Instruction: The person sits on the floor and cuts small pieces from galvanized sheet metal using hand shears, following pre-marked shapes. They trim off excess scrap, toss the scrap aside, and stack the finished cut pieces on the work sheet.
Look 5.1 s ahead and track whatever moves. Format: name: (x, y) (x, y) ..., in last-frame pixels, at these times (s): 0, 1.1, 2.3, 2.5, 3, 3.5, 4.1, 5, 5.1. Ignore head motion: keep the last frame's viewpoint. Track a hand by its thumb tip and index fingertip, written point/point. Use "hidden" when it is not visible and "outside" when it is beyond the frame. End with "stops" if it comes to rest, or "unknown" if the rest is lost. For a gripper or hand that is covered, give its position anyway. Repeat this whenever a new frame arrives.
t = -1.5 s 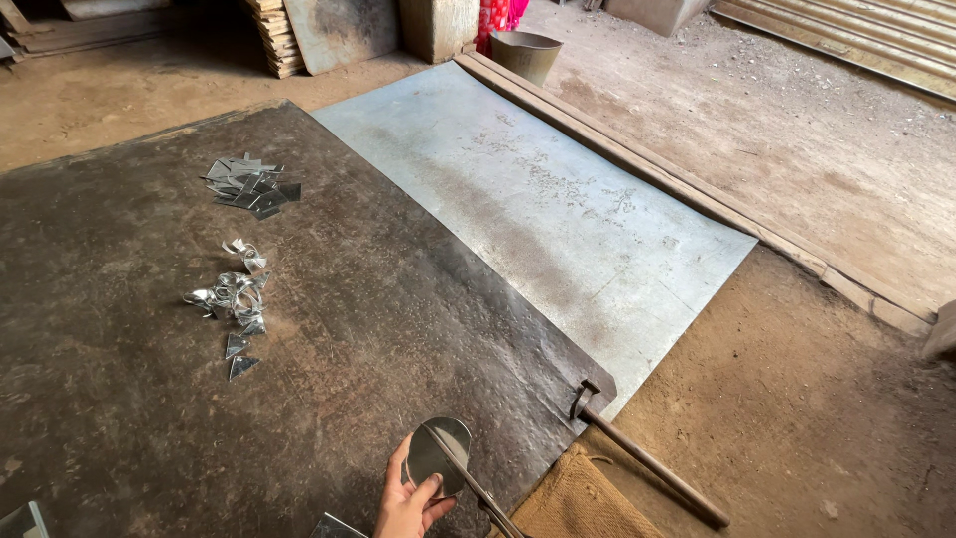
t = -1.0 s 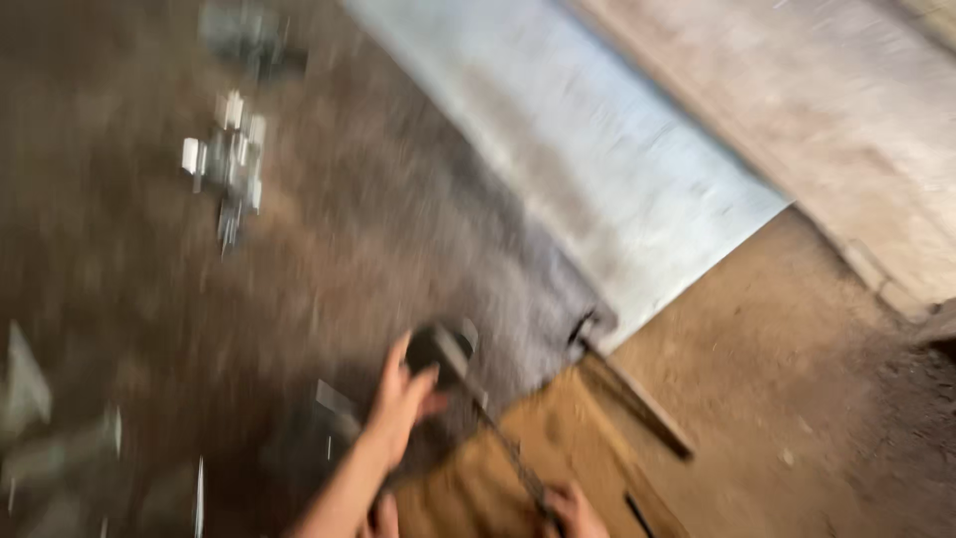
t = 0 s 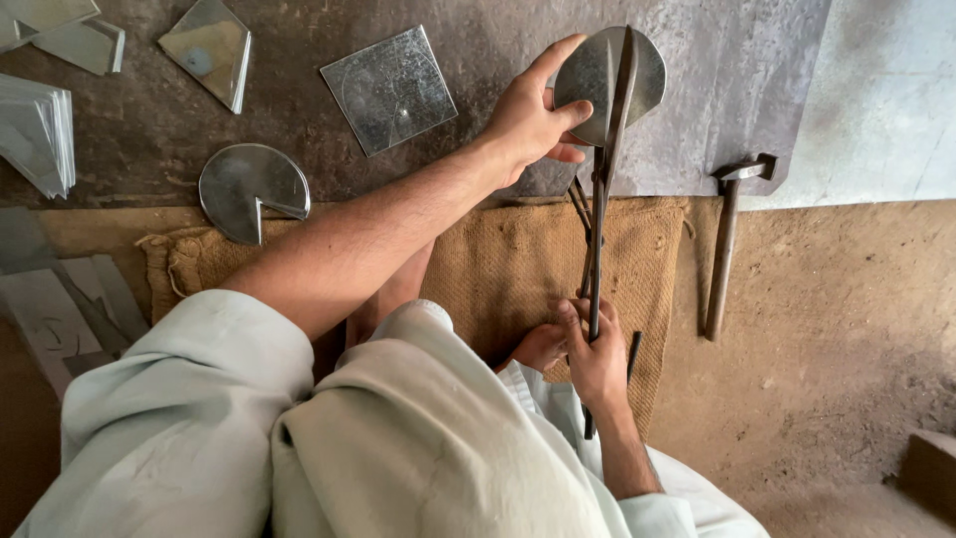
notched round metal disc: (609, 85) (607, 111) (610, 69) (613, 82) (621, 88) (616, 104) (612, 125) (603, 133) (601, 58)
long iron hand shears: (600, 202) (600, 189) (604, 197) (605, 202) (600, 203) (597, 197) (592, 206) (579, 216) (587, 203)
left hand: (584, 111)/(572, 34) (586, 140)/(575, 68) (593, 76)/(579, 19) (595, 90)/(592, 39) (596, 94)/(609, 29) (586, 106)/(599, 30) (583, 129)/(596, 68) (584, 113)/(594, 85) (571, 69)/(569, 61)
right hand: (564, 307)/(564, 305) (570, 298)/(569, 306) (578, 317)/(569, 313) (579, 318)/(569, 315) (571, 314)/(566, 312) (570, 305)/(570, 307) (561, 296)/(569, 301) (563, 297)/(579, 287) (571, 293)/(595, 281)

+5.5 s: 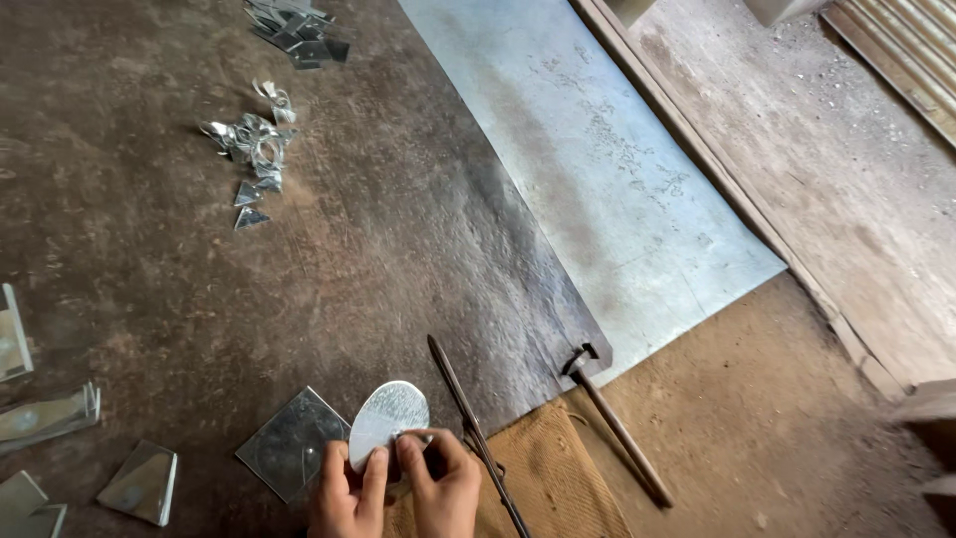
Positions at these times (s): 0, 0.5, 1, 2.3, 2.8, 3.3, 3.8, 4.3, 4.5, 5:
notched round metal disc: (388, 426) (339, 456) (345, 445) (336, 474) (343, 461) (342, 447) (343, 450) (315, 449) (296, 460) (323, 478)
small metal wedge offcut: hidden hidden hidden hidden hidden hidden (381, 469) (370, 413) (365, 389) hidden
left hand: (382, 452)/(368, 458) (335, 477)/(313, 435) (337, 479)/(324, 473) (329, 477)/(324, 454) (338, 477)/(332, 452) (331, 467)/(325, 443) (335, 477)/(327, 450) (307, 468)/(299, 449) (286, 477)/(279, 455) (307, 492)/(303, 460)
right hand: (404, 441)/(406, 437) (366, 505)/(352, 478) (358, 466)/(358, 457) (361, 505)/(353, 489) (362, 490)/(357, 481) (368, 481)/(358, 464) (377, 478)/(377, 481) (380, 508)/(386, 500) (376, 440)/(382, 425) (369, 470)/(371, 466)

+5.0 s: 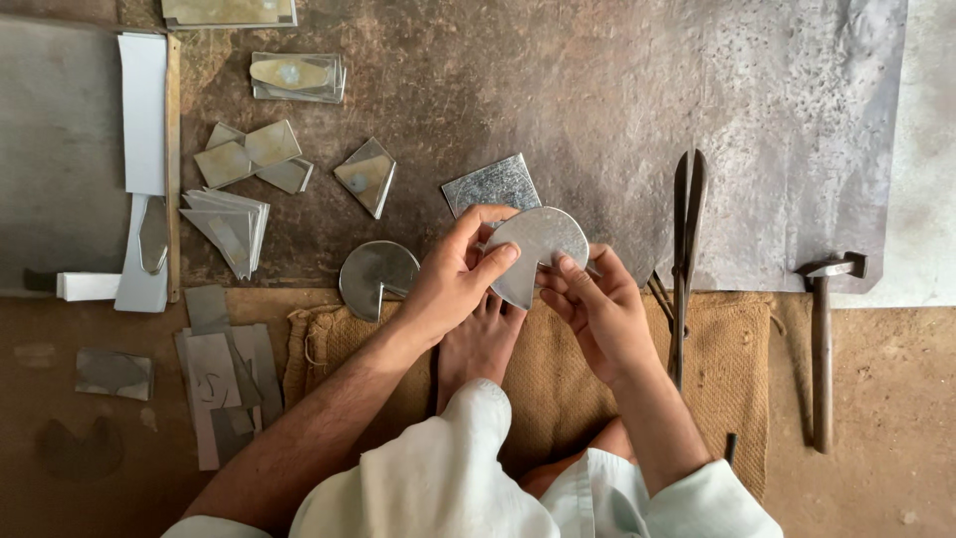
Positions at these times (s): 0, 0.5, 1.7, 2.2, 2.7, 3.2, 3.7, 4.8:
notched round metal disc: (535, 248) (486, 273) (382, 264) stops
galvanized sheet blank with center mark: (490, 188) (490, 188) (503, 204) (604, 278) (625, 150) (644, 218) (642, 231) (643, 226)
long iron hand shears: (683, 276) (683, 276) (682, 294) (688, 272) (686, 298) (689, 296) (687, 298) (681, 296)
left hand: (515, 253)/(518, 221) (461, 273)/(458, 244) (478, 230)/(456, 179) (569, 301)/(560, 242) (609, 220)/(604, 145) (646, 283)/(635, 226) (646, 296)/(635, 239) (629, 279)/(634, 239)
right hand: (572, 263)/(573, 259) (548, 290)/(547, 278) (656, 322)/(698, 304) (637, 301)/(632, 287) (658, 400)/(682, 400) (667, 407)/(657, 396) (666, 412)/(656, 403) (665, 403)/(661, 402)

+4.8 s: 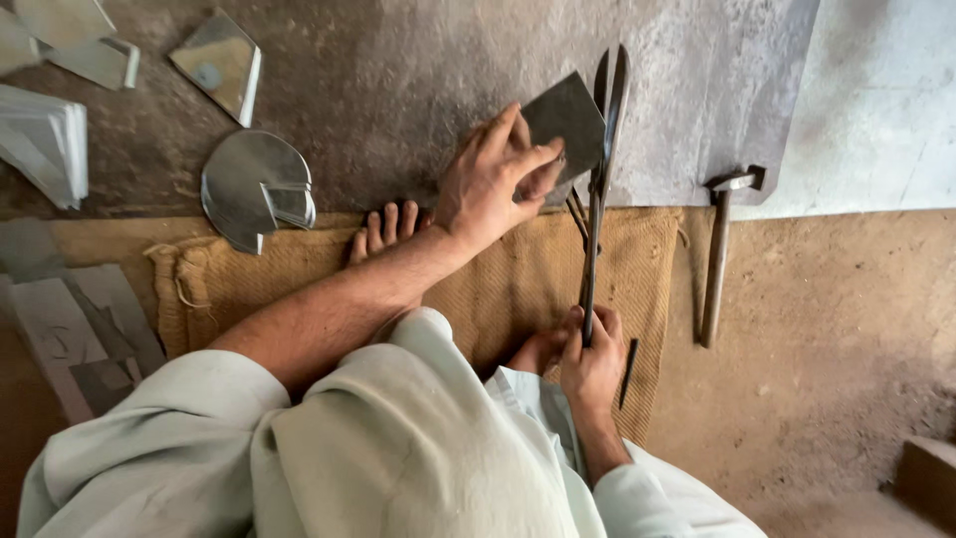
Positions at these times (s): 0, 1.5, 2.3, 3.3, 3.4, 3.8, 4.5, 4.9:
galvanized sheet blank with center mark: (559, 131) (567, 147) (565, 153) (550, 133) (552, 130) (551, 140) (550, 127) (555, 144)
left hand: (545, 192)/(550, 148) (529, 181)/(552, 159) (525, 171)/(559, 166) (549, 175)/(512, 150) (554, 161)/(519, 162) (554, 157)/(536, 147) (549, 150)/(519, 134) (567, 157)/(548, 147)
right hand: (576, 316)/(573, 315) (564, 327)/(568, 325) (566, 330)/(566, 327) (562, 312)/(568, 323) (562, 312)/(568, 320) (562, 315)/(568, 313) (565, 315)/(569, 313) (556, 328)/(567, 314)

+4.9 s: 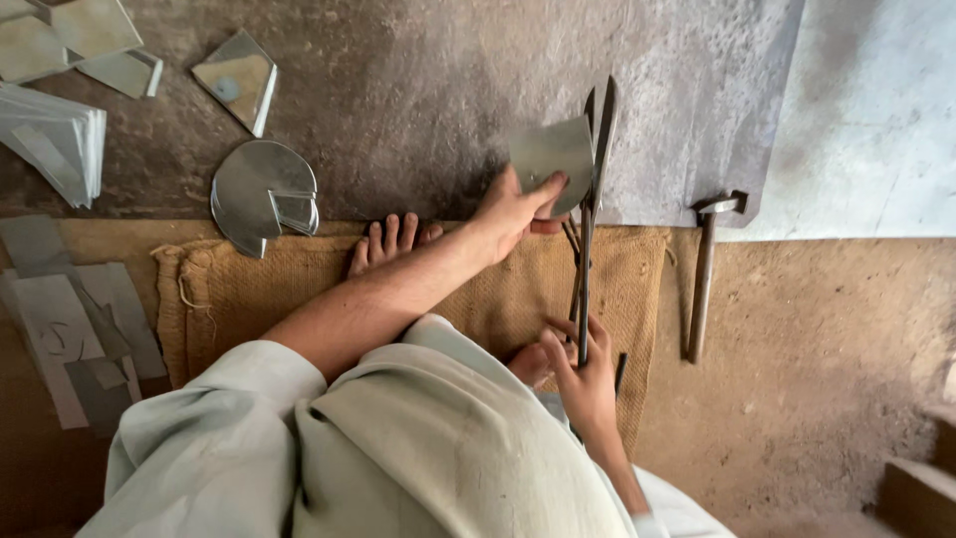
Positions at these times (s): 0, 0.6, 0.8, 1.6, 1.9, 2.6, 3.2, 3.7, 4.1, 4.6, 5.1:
left hand: (562, 177)/(545, 167) (560, 187)/(538, 165) (554, 188)/(531, 179) (556, 199)/(554, 156) (552, 197)/(549, 161) (548, 201)/(543, 167) (537, 198)/(541, 162) (543, 172)/(522, 171) (544, 172)/(525, 160) (542, 177)/(527, 163) (535, 183)/(525, 153)
right hand: (547, 341)/(559, 327) (549, 340)/(556, 340) (551, 330)/(558, 341) (550, 345)/(560, 336) (555, 340)/(560, 339) (552, 348)/(558, 341) (552, 338)/(557, 344) (555, 332)/(561, 331) (556, 326)/(559, 332) (567, 331)/(575, 320) (563, 332)/(570, 323)

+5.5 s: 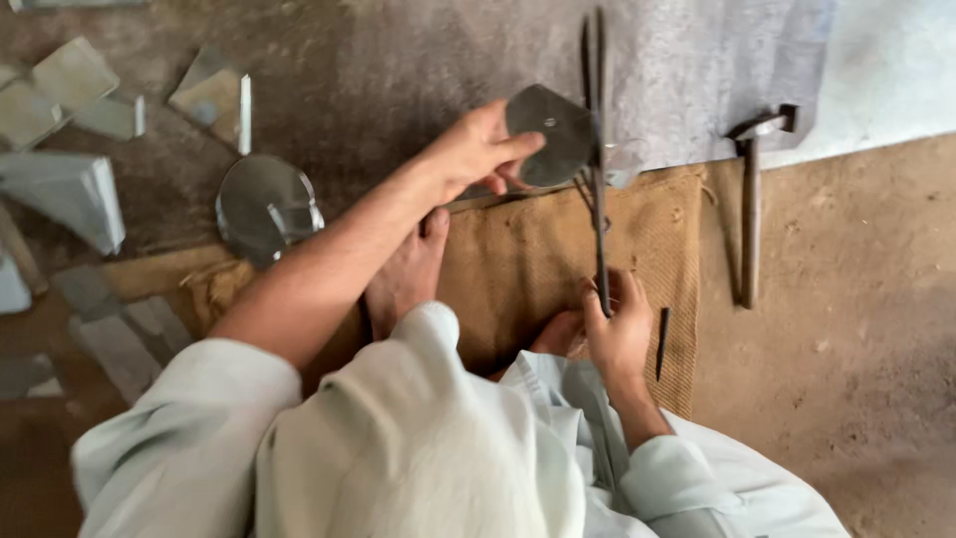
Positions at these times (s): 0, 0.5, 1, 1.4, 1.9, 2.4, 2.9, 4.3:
galvanized sheet blank with center mark: (550, 134) (556, 158) outside (491, 16) (586, 64) (604, 56) (602, 59) (601, 99)
left hand: (540, 138)/(534, 109) (552, 176)/(553, 154) outside outside (561, 55)/(564, 10) (576, 68)/(585, 19) (580, 73)/(581, 18) (574, 115)/(574, 68)
right hand: (593, 290)/(603, 278) (592, 276)/(602, 274) (591, 275)/(610, 276) (591, 274)/(598, 272) (593, 290)/(590, 280) (598, 297)/(583, 292) (591, 287)/(593, 287) (575, 280)/(582, 301)

